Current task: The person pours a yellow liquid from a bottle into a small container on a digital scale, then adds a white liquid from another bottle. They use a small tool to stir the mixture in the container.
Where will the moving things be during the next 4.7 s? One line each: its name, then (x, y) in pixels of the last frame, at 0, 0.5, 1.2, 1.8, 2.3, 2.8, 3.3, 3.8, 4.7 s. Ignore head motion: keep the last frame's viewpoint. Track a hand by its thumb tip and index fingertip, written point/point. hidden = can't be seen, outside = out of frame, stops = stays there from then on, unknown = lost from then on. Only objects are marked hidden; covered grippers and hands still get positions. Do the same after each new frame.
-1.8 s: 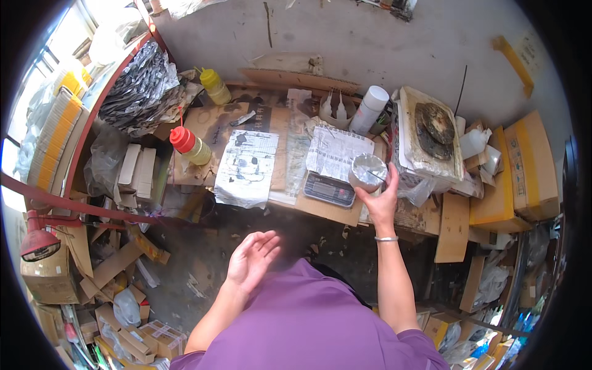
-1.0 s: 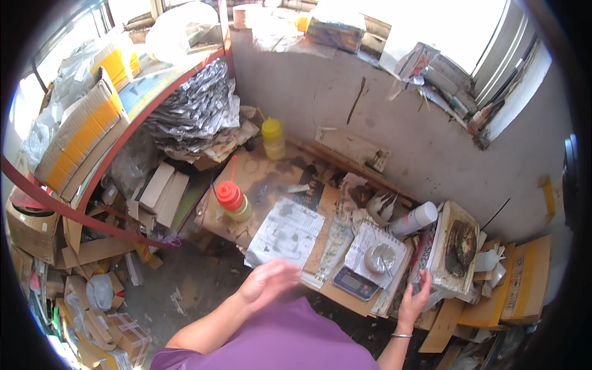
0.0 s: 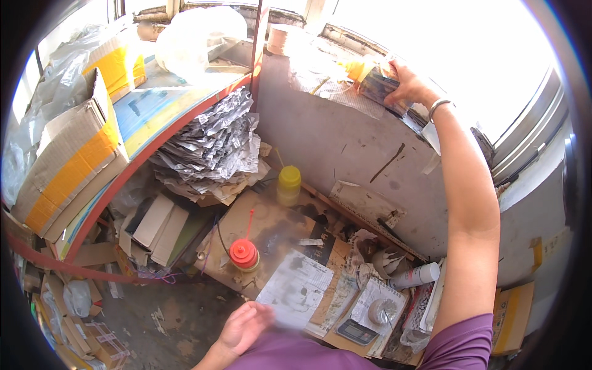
paper-wrapped squeeze bottle with amber cap: (379, 83) (380, 81) (399, 62) (469, 240) (468, 356) outside outside outside (436, 363)
left hand: (252, 310)/(262, 309) (261, 311)/(270, 311) (257, 315)/(265, 315) (300, 340)/(303, 335) (343, 357)/(345, 350) (344, 351)/(347, 346) (347, 350)/(351, 344) (348, 352)/(354, 343) (198, 159)/(196, 145)
right hand: (390, 102)/(388, 66) (387, 104)/(393, 66) (396, 82)/(416, 49) (464, 252)/(487, 219) (455, 369)/(482, 350) outside/(462, 369) outside/(455, 369) outside/(455, 366) outside/(451, 356)

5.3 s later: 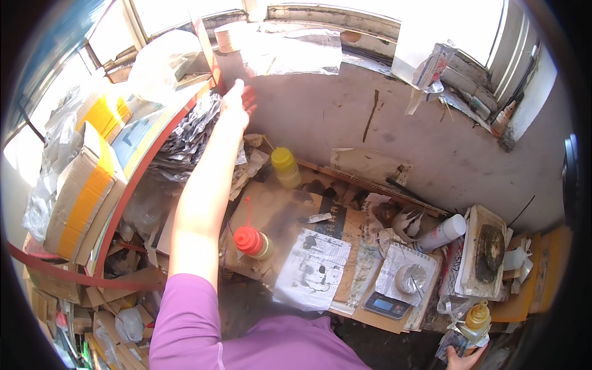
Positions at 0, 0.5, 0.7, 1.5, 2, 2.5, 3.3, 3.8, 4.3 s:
paper-wrapped squeeze bottle with amber cap: (465, 335) (467, 338) (472, 331) (463, 354) (406, 356) (242, 347) (198, 349) (193, 347) (192, 340)
white printed sheet of scrap paper: (292, 53) (290, 48) (283, 64) (346, 172) (276, 329) (203, 355) (203, 341) (194, 342) (189, 340)
left hand: (238, 80)/(250, 87) (240, 59)/(244, 56) (238, 79)/(236, 78) (287, 173)/(285, 167) (240, 349)/(253, 336) (183, 359)/(179, 356) (177, 345)/(176, 328) (172, 345)/(171, 335) (168, 339)/(167, 334)
right hand: (450, 345)/(484, 330) (451, 348)/(486, 334) (458, 346)/(492, 323) outside/(479, 346) outside/(424, 345) outside/(249, 340) (210, 367)/(193, 340) (208, 368)/(188, 338) (209, 361)/(187, 331)

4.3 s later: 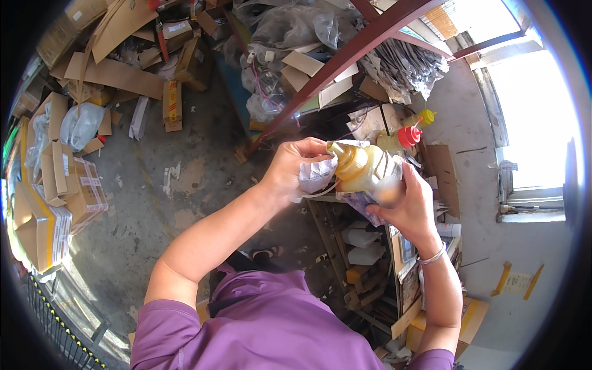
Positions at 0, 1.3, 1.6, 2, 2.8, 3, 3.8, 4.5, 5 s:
paper-wrapped squeeze bottle with amber cap: (370, 176) (377, 185) (381, 190) (398, 196) (403, 203) (398, 207) (399, 208) (400, 209) (385, 200)
white printed sheet of scrap paper: (317, 174) (330, 181) (332, 184) (350, 194) (334, 183) (323, 175) (345, 192) (354, 208) (317, 206)
left hand: (330, 156)/(333, 150) (344, 165)/(342, 164) (341, 165)/(339, 165) (315, 196)/(333, 186) (293, 180)/(302, 178) (278, 152)/(289, 154) (270, 131)/(280, 125) (351, 200)/(364, 177) (339, 177)/(342, 173)
right hand: (370, 209)/(395, 163) (375, 214)/(396, 182) (376, 216)/(398, 186) (399, 219)/(410, 182) (407, 219)/(414, 190) (399, 226)/(410, 195) (394, 234)/(414, 194) (391, 239)/(415, 197) (386, 224)/(405, 190)

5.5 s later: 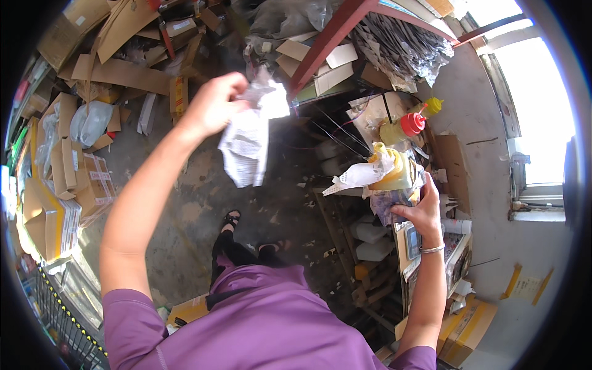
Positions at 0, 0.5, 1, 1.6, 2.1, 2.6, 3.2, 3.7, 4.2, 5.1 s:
paper-wrapped squeeze bottle with amber cap: (396, 181) (375, 167) (361, 164) (367, 179) (392, 184) (387, 189) (344, 175) (349, 179) (390, 299) (424, 321)
white printed sheet of scrap paper: (252, 129) (336, 150) (318, 153) (255, 86) (158, 132) (99, 213) (128, 96) (142, 63) hidden hidden
left hand: (247, 106)/(245, 95) (338, 134)/(326, 150) (330, 156)/(308, 131) (257, 90)/(248, 74) (153, 134)/(153, 124) (94, 212)/(92, 211) (115, 92)/(114, 92) (135, 49)/(132, 38) (168, 189)/(165, 179) (251, 205)/(249, 197)
right hand: (390, 207)/(409, 174) (371, 195)/(397, 159) (354, 190)/(384, 157) (363, 203)/(387, 174) (389, 210)/(406, 182) (389, 208)/(405, 177) (342, 188)/(368, 169) (342, 195)/(375, 180) (382, 314)/(401, 299) (422, 327)/(432, 320)

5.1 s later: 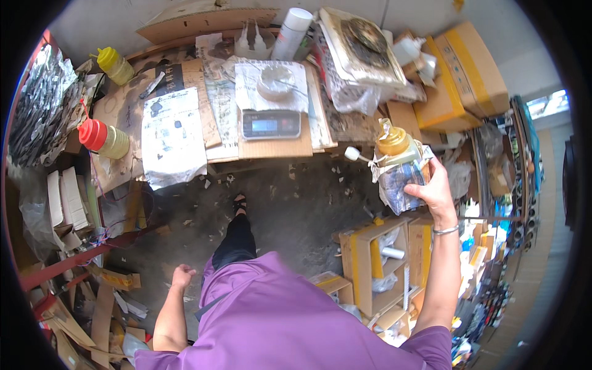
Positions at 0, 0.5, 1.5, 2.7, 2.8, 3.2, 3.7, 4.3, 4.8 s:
paper-wrapped squeeze bottle with amber cap: (401, 170) (372, 62) (335, 32) (318, 27) (317, 26) (320, 27) (313, 30) stops
left hand: (195, 271)/(190, 268) (210, 250)/(205, 248) (232, 264)/(227, 264) (237, 261)/(233, 261) (236, 261)/(232, 262) (236, 262)/(232, 263) (233, 260)/(229, 260) (232, 261)/(227, 261) (236, 263)/(232, 264)
right hand: (405, 188)/(412, 150) (395, 78)/(383, 39) (364, 31)/(334, 9) (339, 11)/(317, 5) (339, 11)/(318, 6) (344, 13)/(325, 8) (335, 13)/(307, 7) (332, 10)/(305, 7) (334, 12)/(315, 11)

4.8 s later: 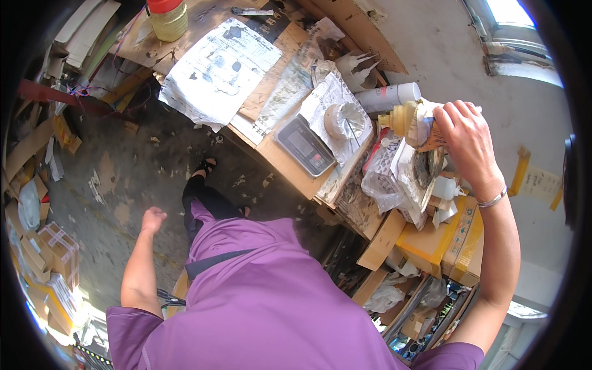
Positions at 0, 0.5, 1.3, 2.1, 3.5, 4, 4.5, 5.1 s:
paper-wrapped squeeze bottle with amber cap: (421, 124) (428, 120) (425, 113) (422, 120) (421, 121) (420, 121) (414, 118) (416, 116)
left hand: (165, 215)/(160, 211) (166, 213)/(162, 210) (179, 231)/(175, 228) (175, 229)/(170, 226) stops
right hand: (449, 130)/(442, 116) (453, 129)/(448, 105) (454, 126)/(439, 93) (449, 120)/(442, 109) (447, 123)/(441, 112) (446, 122)/(441, 114) (442, 120)/(436, 110) (443, 117)/(438, 107)

